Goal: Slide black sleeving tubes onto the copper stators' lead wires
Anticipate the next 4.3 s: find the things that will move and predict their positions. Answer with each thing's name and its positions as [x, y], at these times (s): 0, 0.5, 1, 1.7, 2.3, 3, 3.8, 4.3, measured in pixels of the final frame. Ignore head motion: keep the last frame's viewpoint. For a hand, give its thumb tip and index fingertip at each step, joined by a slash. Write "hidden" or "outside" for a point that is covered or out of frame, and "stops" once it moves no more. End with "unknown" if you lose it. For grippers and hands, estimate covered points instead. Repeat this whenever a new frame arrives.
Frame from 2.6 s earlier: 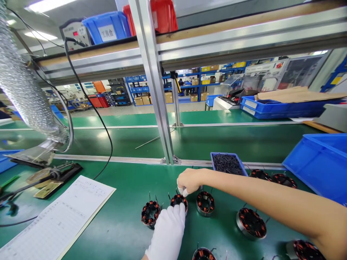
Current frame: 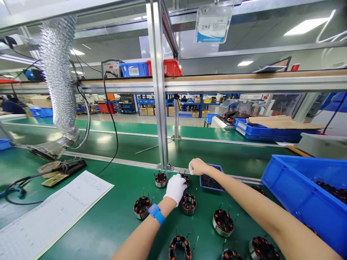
left hand: [186, 186]/[185, 185] [177, 181]/[181, 173] [215, 176]/[212, 172] [201, 167]/[204, 165] [182, 185]/[184, 180] [183, 185]/[184, 180] stops
right hand: [189, 173]/[191, 172] [200, 166]/[199, 162] [215, 176]/[215, 172] [214, 173]/[211, 173] [193, 181]/[189, 179] [192, 181]/[188, 179] [215, 180]/[213, 181] [223, 182]/[221, 183]

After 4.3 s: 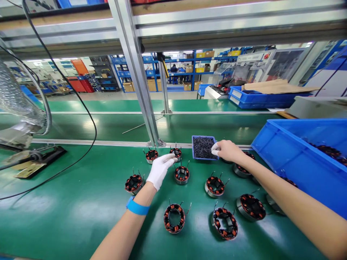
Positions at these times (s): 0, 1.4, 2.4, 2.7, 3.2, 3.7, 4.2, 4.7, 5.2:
copper-wound stator: [182, 175] [182, 175] [181, 175] [181, 175] [181, 175] [181, 175] [179, 174] [161, 161] [161, 161]
left hand: [176, 160]/[175, 155] [177, 167]/[175, 159] [183, 183]/[179, 162] [184, 183]/[179, 163] [184, 183]/[178, 163] [184, 186]/[177, 161] [181, 183]/[176, 160] [195, 154]/[201, 150] [207, 145]/[205, 144]
right hand: [215, 152]/[213, 153] [214, 167]/[213, 169] [190, 159]/[189, 158] [190, 160]/[189, 159] [189, 161]/[189, 161] [189, 164]/[186, 161] [188, 152]/[188, 146] [205, 147]/[205, 143] [210, 145]/[207, 146]

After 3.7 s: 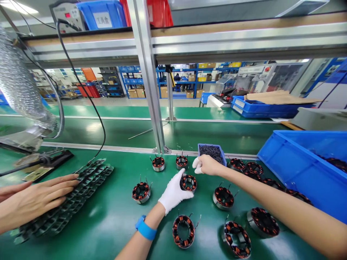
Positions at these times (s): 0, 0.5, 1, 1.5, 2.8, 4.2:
copper-wound stator: [188, 184] [187, 183] [168, 170] stops
left hand: [192, 196]/[184, 169] [189, 193]/[183, 168] [204, 163]/[209, 159] [214, 154]/[211, 152] [226, 177]/[230, 176] [225, 176]/[230, 178]
right hand: [197, 173]/[193, 169] [196, 160]/[195, 155] [212, 155]/[211, 151] [217, 154]/[214, 154] [238, 179]/[231, 178] [250, 185]/[238, 180]

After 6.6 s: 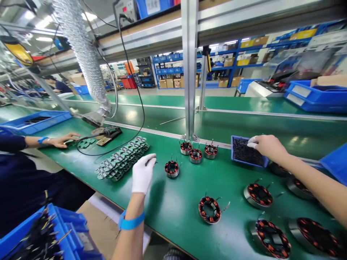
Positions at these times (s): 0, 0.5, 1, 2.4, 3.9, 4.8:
copper-wound stator: [172, 169] [179, 173] [191, 176] stops
left hand: [155, 159]/[155, 155] [173, 166]/[176, 165] [180, 158]/[183, 157] [182, 162]/[185, 160] [201, 165]/[202, 160] [204, 185]/[211, 174]
right hand: [251, 144]/[249, 144] [217, 146]/[215, 148] [191, 159]/[192, 162] [206, 162]/[198, 163] [204, 169]/[199, 166] [229, 198]/[222, 192]

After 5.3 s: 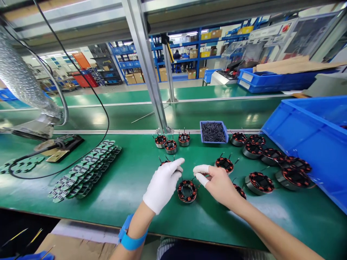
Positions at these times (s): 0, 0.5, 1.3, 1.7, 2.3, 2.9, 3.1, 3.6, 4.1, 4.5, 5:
copper-wound stator: [187, 191] [187, 191] [187, 191] [188, 191] [188, 190] [187, 190] [187, 190] [176, 169] [167, 160] stops
left hand: [177, 173]/[184, 162] [180, 179]/[185, 163] [191, 176]/[191, 164] [183, 195]/[184, 186] [190, 199]/[193, 193] [190, 200]/[194, 194] [190, 199]/[194, 195] [180, 173]/[180, 173] [214, 132]/[213, 128] [213, 128]/[209, 127] [210, 124]/[212, 122]
right hand: [199, 175]/[192, 173] [198, 175]/[191, 173] [197, 179]/[190, 179] [212, 172]/[208, 174] [205, 173]/[203, 177] [204, 182]/[199, 184] [197, 190]/[203, 192] [235, 136]/[230, 133] [213, 129]/[214, 127] [213, 128]/[214, 127] [217, 123]/[218, 123]

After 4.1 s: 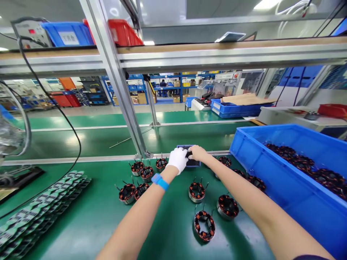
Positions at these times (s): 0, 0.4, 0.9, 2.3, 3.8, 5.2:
left hand: [187, 158]/[187, 154] [187, 153]/[185, 152] [183, 150]/[185, 148] [197, 198]/[201, 201] [196, 200]/[202, 202] [198, 197]/[202, 202]
right hand: [188, 154]/[189, 151] [188, 153]/[189, 152] [191, 148]/[192, 148] [213, 203]/[208, 203] [217, 206]/[207, 184] [216, 199]/[209, 185]

